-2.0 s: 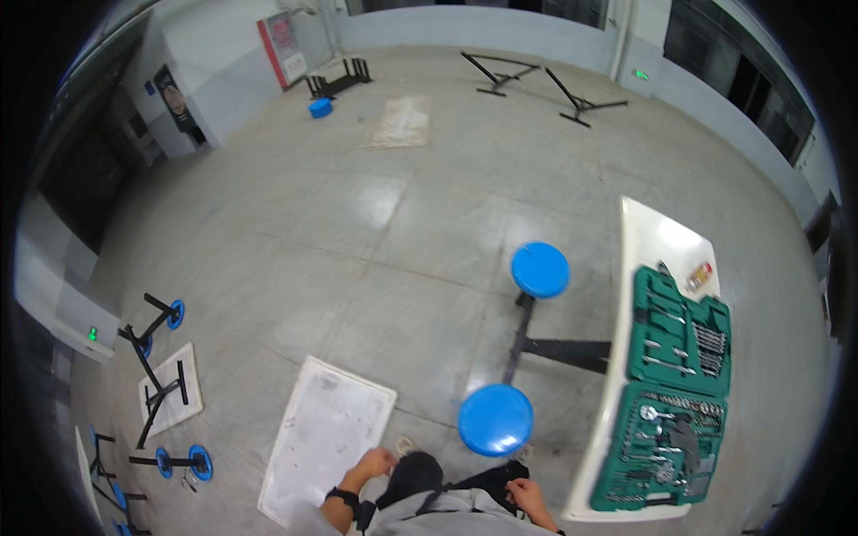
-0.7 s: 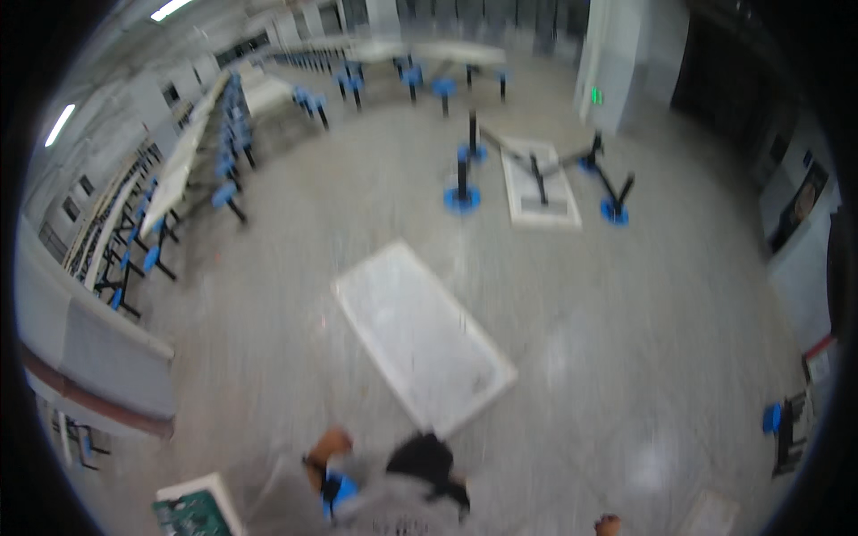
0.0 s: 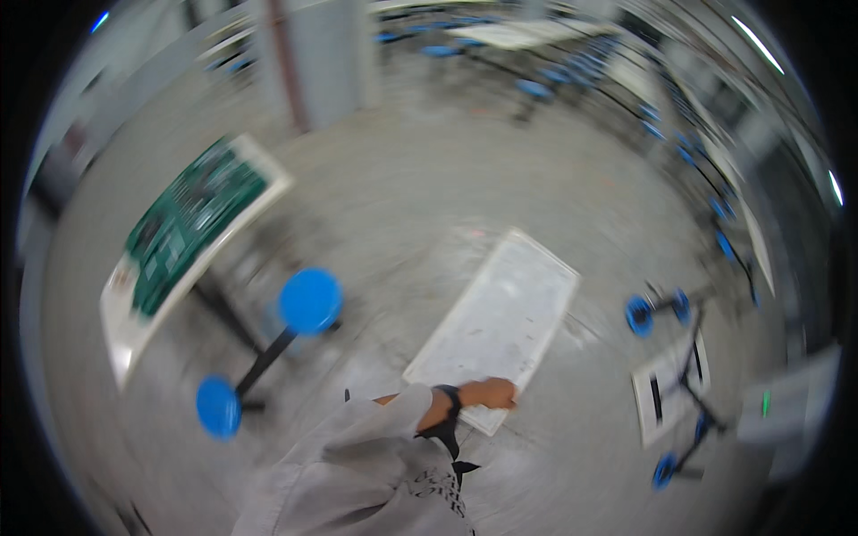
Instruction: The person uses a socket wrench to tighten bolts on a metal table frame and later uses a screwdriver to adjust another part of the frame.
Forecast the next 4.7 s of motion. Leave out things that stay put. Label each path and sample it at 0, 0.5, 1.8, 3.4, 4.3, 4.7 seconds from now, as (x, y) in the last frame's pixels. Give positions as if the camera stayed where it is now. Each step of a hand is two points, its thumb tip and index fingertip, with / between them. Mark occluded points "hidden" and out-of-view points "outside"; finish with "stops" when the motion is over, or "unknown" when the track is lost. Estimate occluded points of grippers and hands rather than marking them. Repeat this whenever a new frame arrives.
green-handled screwdriver: (118, 306) (118, 306) (118, 306) (242, 357) (446, 224) (532, 200)
left hand: (504, 410)/(496, 404) (286, 475)/(281, 479) (208, 465)/(212, 468) (239, 366)/(237, 365) (406, 251)/(401, 247) (488, 218)/(482, 213)
right hand: (486, 509)/(482, 509) (543, 428)/(539, 434) (177, 413)/(179, 412) (394, 486)/(391, 489) (461, 407)/(453, 410) (524, 356)/(516, 360)

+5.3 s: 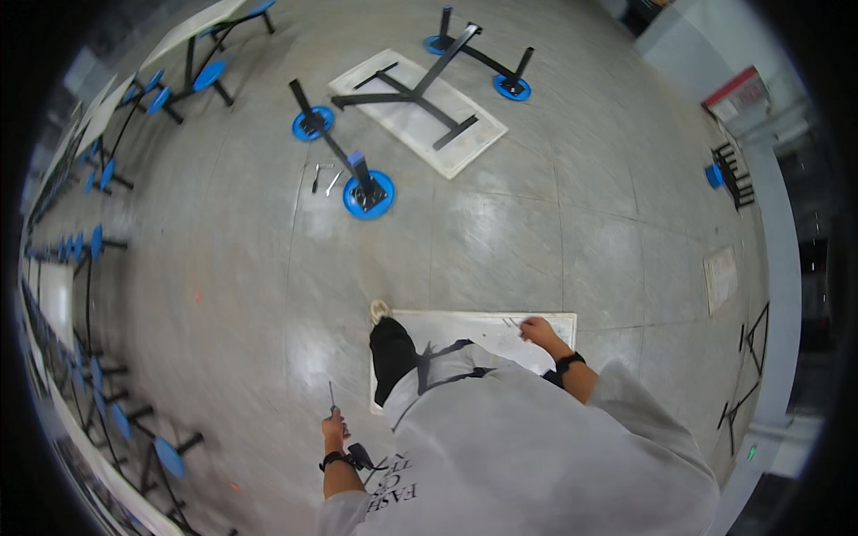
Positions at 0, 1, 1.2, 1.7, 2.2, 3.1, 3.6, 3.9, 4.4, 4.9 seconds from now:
green-handled screwdriver: (334, 407) (520, 113) (535, 105) (507, 106) (486, 118) hidden hidden hidden (483, 105) (479, 108)
left hand: (337, 408)/(343, 420) (529, 140)/(531, 145) (541, 128)/(544, 135) (508, 122)/(515, 128) (483, 129)/(487, 127) (475, 135)/(479, 138) (467, 132)/(474, 136) (458, 113)/(465, 114) (478, 111)/(479, 112) (475, 114)/(476, 114)
right hand: (518, 329)/(518, 333) (528, 146)/(531, 149) (540, 130)/(546, 138) (514, 119)/(517, 121) (489, 118)/(489, 117) (469, 113)/(470, 113) (454, 113)/(455, 114) (466, 100)/(466, 100) (488, 106)/(488, 106) (484, 109)/(485, 108)

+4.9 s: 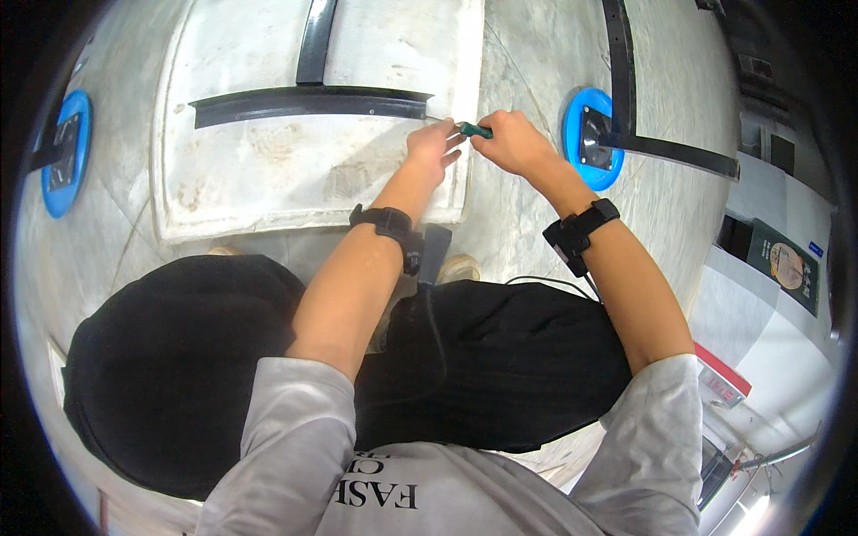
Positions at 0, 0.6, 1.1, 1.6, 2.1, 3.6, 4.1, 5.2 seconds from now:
green-handled screwdriver: (465, 129) (451, 98) (454, 103) (462, 108) (455, 109) (459, 108) (447, 103) (455, 105)
left hand: (451, 121)/(455, 124) (384, 108)/(381, 113) (416, 112)/(427, 126) (451, 109)/(474, 119) (451, 105)/(468, 108) (447, 105)/(468, 111) (438, 102)/(458, 110) (445, 104)/(469, 113)
right hand: (481, 142)/(489, 139) (443, 100)/(455, 95) (451, 99)/(462, 107) (462, 110)/(473, 116) (480, 115)/(481, 108) (467, 96)/(471, 117) (444, 106)/(470, 109) (473, 112)/(489, 112)

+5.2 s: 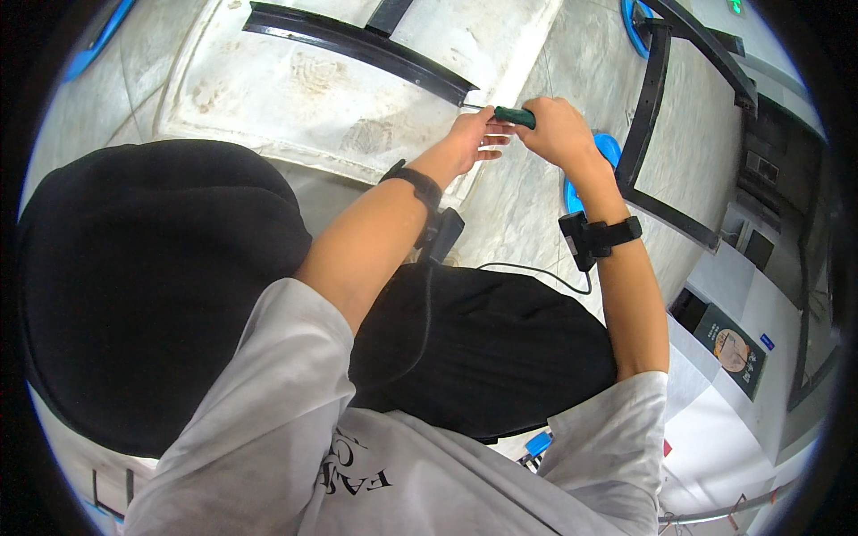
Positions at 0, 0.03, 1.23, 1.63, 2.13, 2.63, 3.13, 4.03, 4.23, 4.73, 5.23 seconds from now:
left hand: (490, 109)/(508, 125) (490, 110)/(508, 126) (481, 104)/(519, 126) (512, 136)/(515, 129) (513, 127)/(516, 132) (510, 105)/(520, 123) (503, 107)/(509, 127) stops
right hand: (518, 126)/(530, 131) (519, 130)/(533, 128) (520, 110)/(533, 133) (524, 107)/(531, 126) (521, 113)/(528, 135) (515, 110)/(528, 107) (518, 122)/(537, 117) (515, 114)/(534, 120) (517, 108)/(531, 135) (516, 107)/(536, 115) (519, 111)/(538, 107)

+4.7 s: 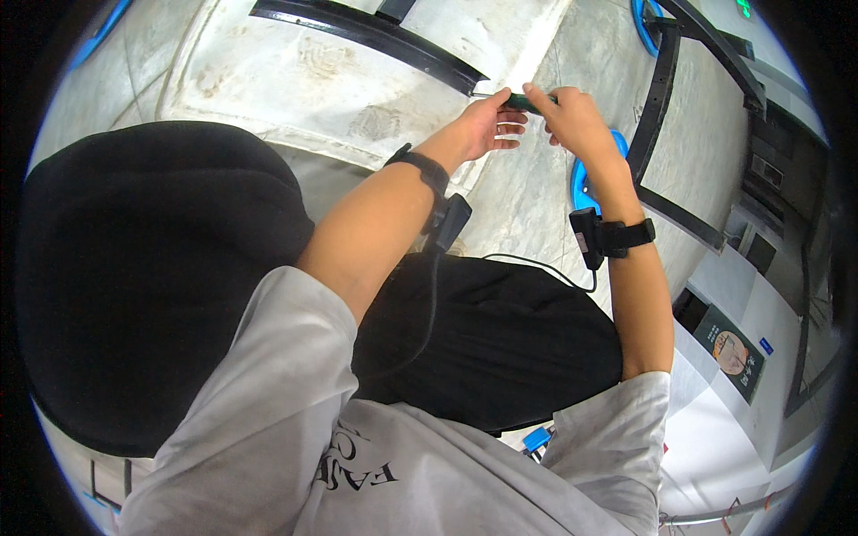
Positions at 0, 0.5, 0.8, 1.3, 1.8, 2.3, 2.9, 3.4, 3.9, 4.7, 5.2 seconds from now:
left hand: (506, 90)/(523, 112) (511, 95)/(529, 118) (511, 96)/(529, 120) (510, 92)/(528, 117) (512, 96)/(525, 117) (466, 64)/(479, 82) (488, 78)/(500, 103) (515, 82)/(517, 97) (511, 73)/(520, 88) (541, 93)/(545, 115) (555, 100)/(566, 125)
right hand: (529, 99)/(549, 107) (531, 103)/(550, 100) (537, 113)/(549, 108) (532, 104)/(544, 100) (530, 104)/(543, 101) (502, 62)/(503, 79) (525, 81)/(519, 100) (532, 86)/(534, 87) (518, 70)/(523, 71) (576, 93)/(573, 124) (575, 112)/(577, 124)

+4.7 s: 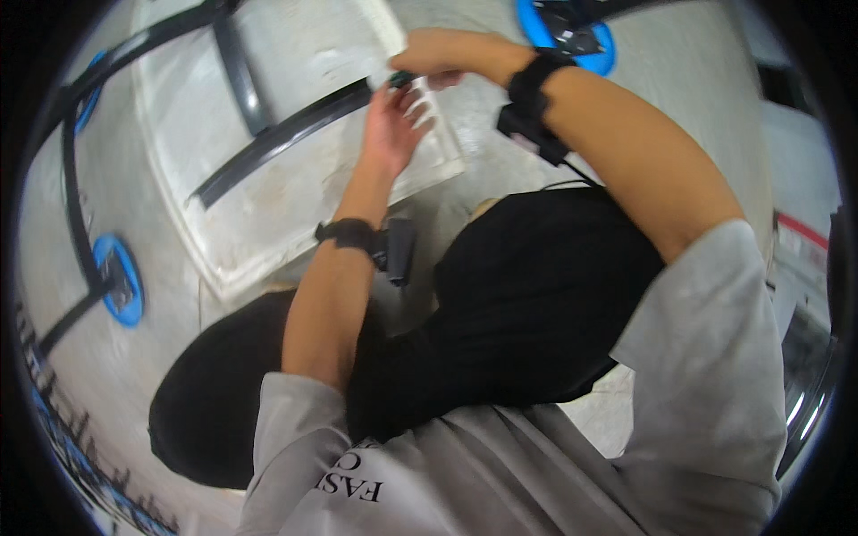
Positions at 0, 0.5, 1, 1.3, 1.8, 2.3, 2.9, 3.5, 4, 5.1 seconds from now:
green-handled screwdriver: hidden hidden (408, 74) (408, 74) (404, 77) (427, 87) (431, 87) (404, 75) (412, 58) (424, 84)
left hand: (385, 86)/(413, 89) (396, 79)/(427, 80) (411, 74)/(436, 74) (405, 76)/(431, 76) (404, 108)/(389, 106) (395, 95)/(387, 89) (413, 120)/(410, 119) (410, 137)/(417, 139) (411, 136)/(420, 141) (469, 138)/(485, 141)
right hand: (390, 65)/(420, 80) (409, 73)/(430, 71) (410, 68)/(418, 55) (419, 67)/(422, 54) (424, 68)/(421, 52) (444, 81)/(444, 64) (443, 75)/(450, 60) (419, 73)/(426, 56) (422, 60)/(433, 44) (439, 77)/(454, 73)

